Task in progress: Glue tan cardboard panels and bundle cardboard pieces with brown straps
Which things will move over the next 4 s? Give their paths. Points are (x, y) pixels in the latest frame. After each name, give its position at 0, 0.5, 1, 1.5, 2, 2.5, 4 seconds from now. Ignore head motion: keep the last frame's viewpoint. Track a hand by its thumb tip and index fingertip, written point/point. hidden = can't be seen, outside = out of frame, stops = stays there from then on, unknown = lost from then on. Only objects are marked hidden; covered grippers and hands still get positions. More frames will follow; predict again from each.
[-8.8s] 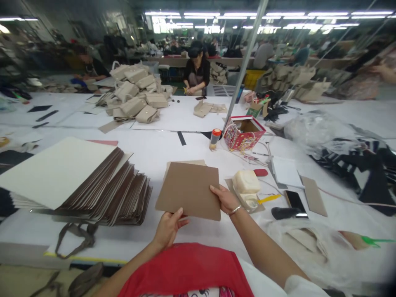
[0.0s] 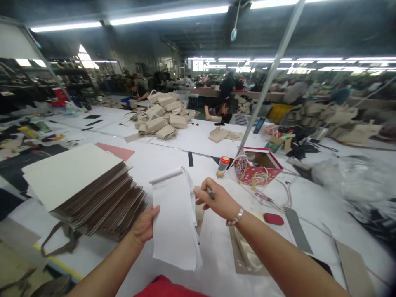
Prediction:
white paper notepad: (175, 219) (147, 223) (161, 215) (176, 205) (175, 199) (179, 198) (175, 183)
black pen: (210, 194) (175, 169) (194, 196) (201, 199) (202, 198) (208, 176) (198, 201)
left hand: (161, 208)/(165, 204) (140, 208)/(152, 202) (147, 202)/(158, 196) (168, 196)/(171, 195) (167, 191)/(171, 189) (170, 191)/(174, 188) (169, 180)/(170, 175)
right hand: (197, 193)/(204, 193) (173, 171)/(174, 167) (185, 199)/(191, 195) (193, 200)/(198, 199) (194, 197)/(198, 197) (202, 175)/(207, 173) (199, 198)/(197, 192)

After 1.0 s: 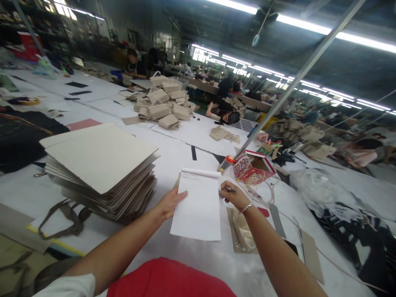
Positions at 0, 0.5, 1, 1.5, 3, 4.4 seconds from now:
white paper notepad: (198, 205) (201, 196) (199, 190) (202, 189) (198, 176) (194, 176)
black pen: (228, 190) (223, 193) (222, 191) (228, 173) (227, 195) (206, 196)
left hand: (190, 192)/(192, 187) (196, 188)/(194, 186) (195, 183)/(193, 180) (197, 183)/(195, 180) (194, 173)/(191, 167) (191, 173)/(189, 168)
right hand: (219, 192)/(223, 189) (216, 192)/(219, 192) (215, 190)/(218, 190) (223, 171)/(226, 170) (230, 192)/(223, 186) (199, 191)/(198, 189)

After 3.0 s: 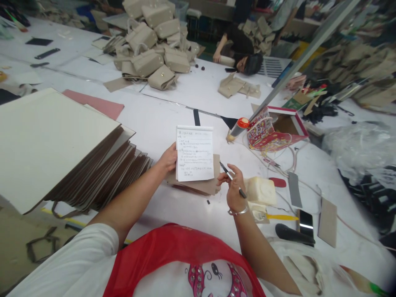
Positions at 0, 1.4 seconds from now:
black pen: (233, 180) (205, 179)
right hand: (236, 178)/(228, 167) (196, 173)/(195, 171)

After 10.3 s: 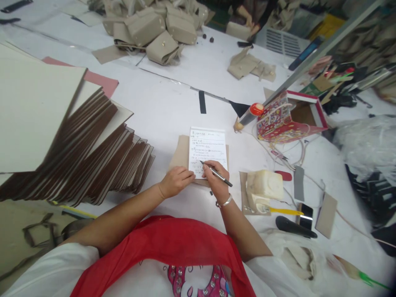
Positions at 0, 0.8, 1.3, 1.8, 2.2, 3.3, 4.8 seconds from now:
black pen: (216, 173) (210, 189) (210, 189) stops
right hand: (206, 165)/(206, 163) (200, 179)/(201, 180) stops

